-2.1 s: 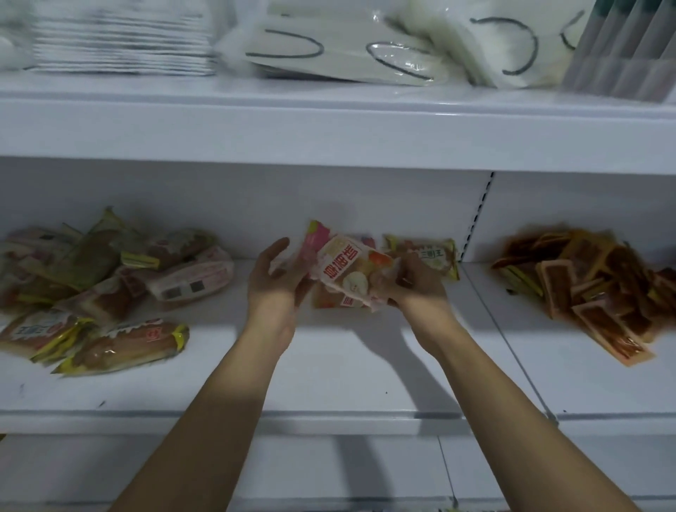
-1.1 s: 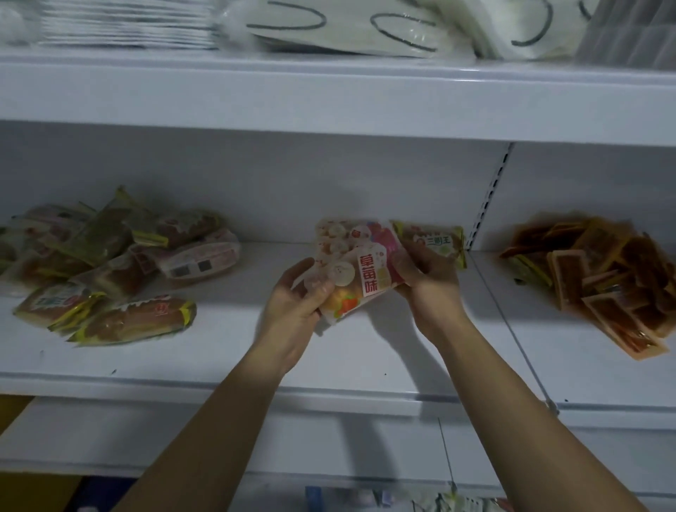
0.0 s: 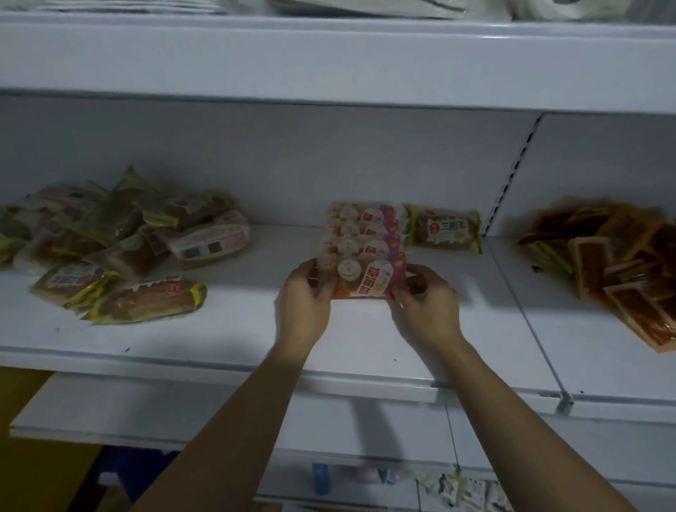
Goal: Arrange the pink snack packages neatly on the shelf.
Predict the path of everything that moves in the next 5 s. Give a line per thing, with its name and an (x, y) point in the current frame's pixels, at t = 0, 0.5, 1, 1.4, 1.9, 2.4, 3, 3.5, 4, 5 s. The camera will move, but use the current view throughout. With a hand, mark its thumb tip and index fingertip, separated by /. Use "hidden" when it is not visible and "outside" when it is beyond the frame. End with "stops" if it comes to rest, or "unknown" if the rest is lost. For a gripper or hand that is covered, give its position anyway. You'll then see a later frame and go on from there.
pink snack package: (209, 241) (209, 241) (183, 242) (182, 243) (228, 237) (293, 236) (353, 248) (360, 285) (357, 296) (356, 301)
left hand: (333, 271)/(330, 262) (315, 262)/(298, 246) (166, 271)/(171, 266) (154, 249)/(162, 249) (213, 225)/(220, 228) (263, 231)/(264, 229) (354, 269)/(357, 255) (349, 290)/(336, 259) (331, 296)/(314, 268) (181, 267)/(183, 265)
right hand: (391, 282)/(403, 267) (413, 276)/(417, 247) (232, 255)/(218, 218) (241, 258)/(236, 234) (294, 259)/(281, 217) (336, 241)/(357, 223) (364, 274)/(376, 281) (391, 278)/(403, 251) (381, 297)/(397, 276) (267, 250)/(271, 215)

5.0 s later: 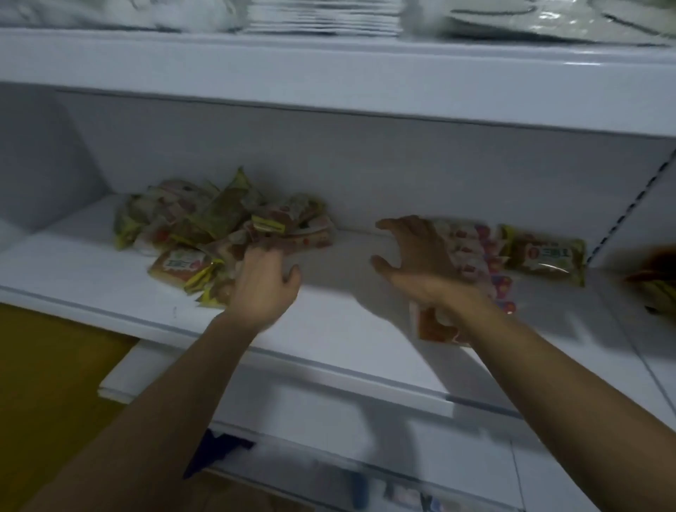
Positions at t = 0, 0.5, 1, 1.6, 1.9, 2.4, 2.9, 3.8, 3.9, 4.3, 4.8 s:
yellow sandwich bread package: (287, 214) (279, 223) (290, 215) (358, 249) (399, 266) (474, 260) (527, 270) (568, 277) (556, 276) (554, 270) (549, 268)
left hand: (295, 266)/(292, 264) (209, 248)/(209, 242) (256, 201)/(265, 210) (334, 241)/(353, 215) (376, 256)/(395, 226) (454, 237)/(450, 237) (492, 247)/(489, 243) unknown
right hand: (374, 259)/(379, 225) (283, 245)/(285, 201) (300, 228)/(293, 200) (408, 235)/(419, 210) (445, 247)/(452, 224) (530, 279)/(531, 251) (582, 287)/(592, 265) (584, 284)/(593, 267) (572, 282)/(582, 268) (565, 284)/(586, 257) (571, 277)/(576, 256)

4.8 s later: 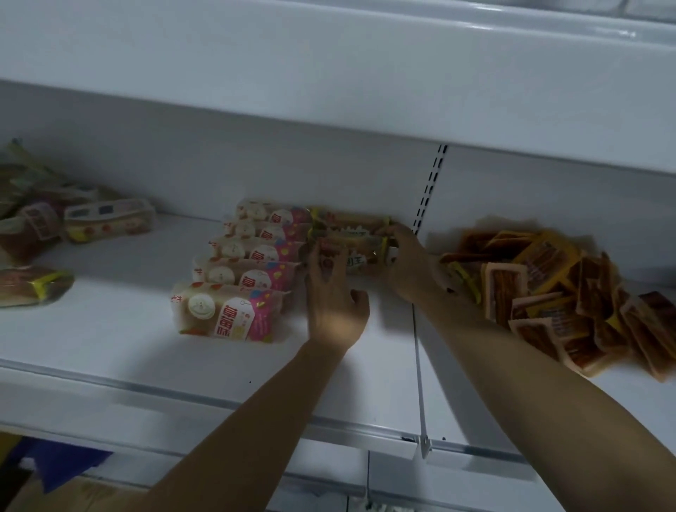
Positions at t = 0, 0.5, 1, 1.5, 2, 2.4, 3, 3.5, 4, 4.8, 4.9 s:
yellow sandwich bread package: (30, 286) (30, 286) (30, 286) (32, 285) (111, 234) (156, 205) (329, 236) (369, 257) (341, 275) (361, 275) (361, 275)
left hand: (350, 295)/(344, 251) (349, 304)/(348, 277) (127, 244)/(131, 232) outside/(13, 267) (20, 209)/(27, 193) (94, 207)/(109, 180) (291, 274)/(300, 217) (335, 260)/(336, 231) (310, 262)/(305, 241) (114, 273)/(117, 260) (74, 272)/(76, 259)
right hand: (375, 260)/(376, 239) (387, 260)/(400, 231) (223, 227)/(223, 201) (23, 295)/(48, 252) (110, 214)/(144, 208) (139, 219)/(182, 206) (336, 216)/(350, 194) (381, 265)/(392, 253) (350, 282)/(382, 261) (219, 251)/(226, 220) (176, 250)/(180, 219)

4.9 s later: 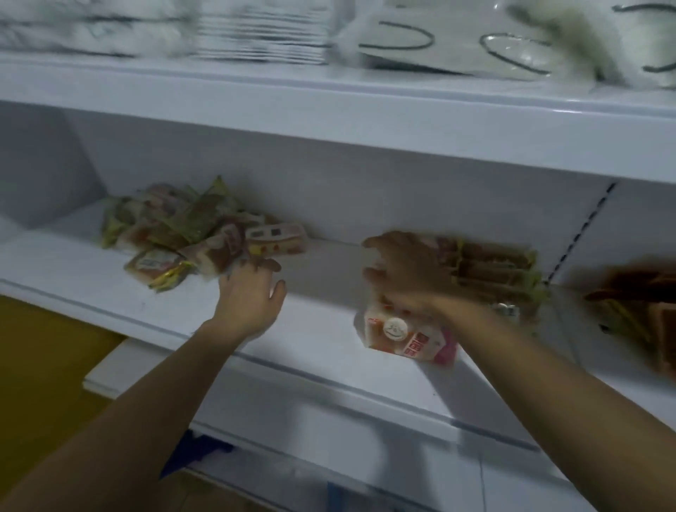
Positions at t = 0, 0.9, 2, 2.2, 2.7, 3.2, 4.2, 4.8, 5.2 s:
pink snack package: (214, 249) (198, 244) (288, 276) (326, 291) (302, 242) (303, 213) (226, 203) (226, 203) (260, 212)
left hand: (281, 282)/(276, 271) (191, 239)/(184, 246) (292, 281)/(296, 273) (330, 302)/(325, 286) (327, 262)/(312, 239) (328, 229)/(314, 209) (260, 246)/(264, 221) (252, 217)/(274, 237) (262, 242)/(279, 236)
right hand: (367, 270)/(366, 244) (213, 238)/(215, 238) (355, 289)/(375, 268) (390, 301)/(416, 279) (366, 266)/(384, 237) (356, 232)/(361, 216) (300, 245)/(305, 231) (291, 249)/(297, 239) (334, 228)/(337, 230)

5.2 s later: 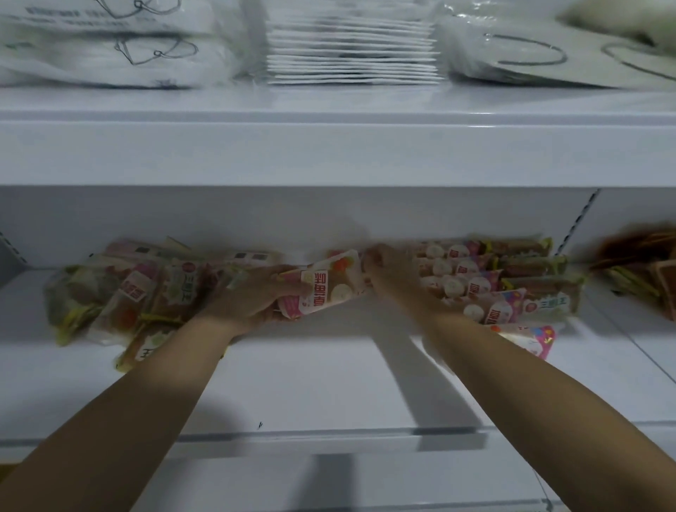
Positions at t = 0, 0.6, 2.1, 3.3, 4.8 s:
pink snack package: (354, 263) (356, 261) (371, 251) stops
pink snack package: (320, 286) (330, 301) (374, 270) stops
pink snack package: (245, 260) (245, 260) (243, 263) (331, 289) (364, 312)
left hand: (316, 292)/(317, 277) (323, 305)/(321, 291) (280, 279)/(278, 269) (314, 289)/(308, 277) (340, 275)/(340, 270)
right hand: (369, 255)/(367, 255) (373, 269)/(374, 243) (322, 264)/(312, 249) (387, 247)/(390, 236) (366, 293)/(373, 265)

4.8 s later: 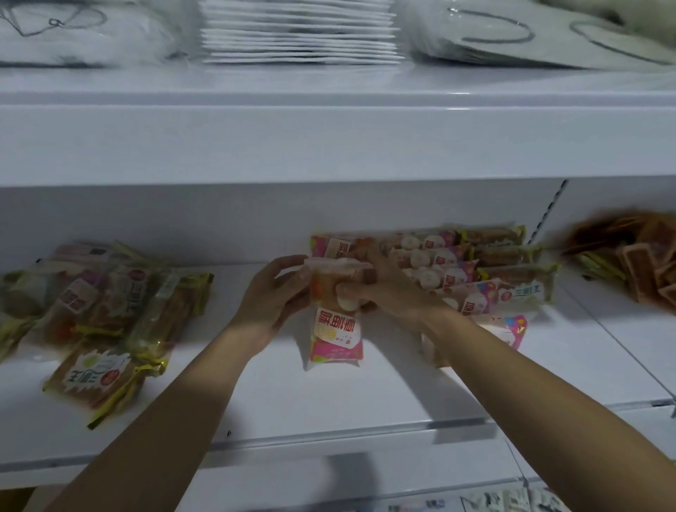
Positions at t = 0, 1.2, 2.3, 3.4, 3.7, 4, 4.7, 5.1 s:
pink snack package: (337, 309) (354, 286) (337, 284) stops
pink snack package: (67, 311) (67, 311) (48, 309) (220, 320) (323, 306) (342, 309) (353, 314) (353, 314)
left hand: (309, 272)/(311, 266) (326, 277)/(322, 269) (64, 332)/(52, 323) (215, 301)/(217, 281) (302, 319)/(292, 307) (329, 323)/(310, 315) (306, 319)/(281, 293) (49, 340)/(35, 330)
right hand: (338, 289)/(344, 260) (360, 272)/(348, 258) (125, 311)/(89, 273) (250, 320)/(258, 287) (340, 317)/(349, 279) (370, 307)/(358, 277) (332, 291)/(329, 268) (116, 284)/(118, 255)

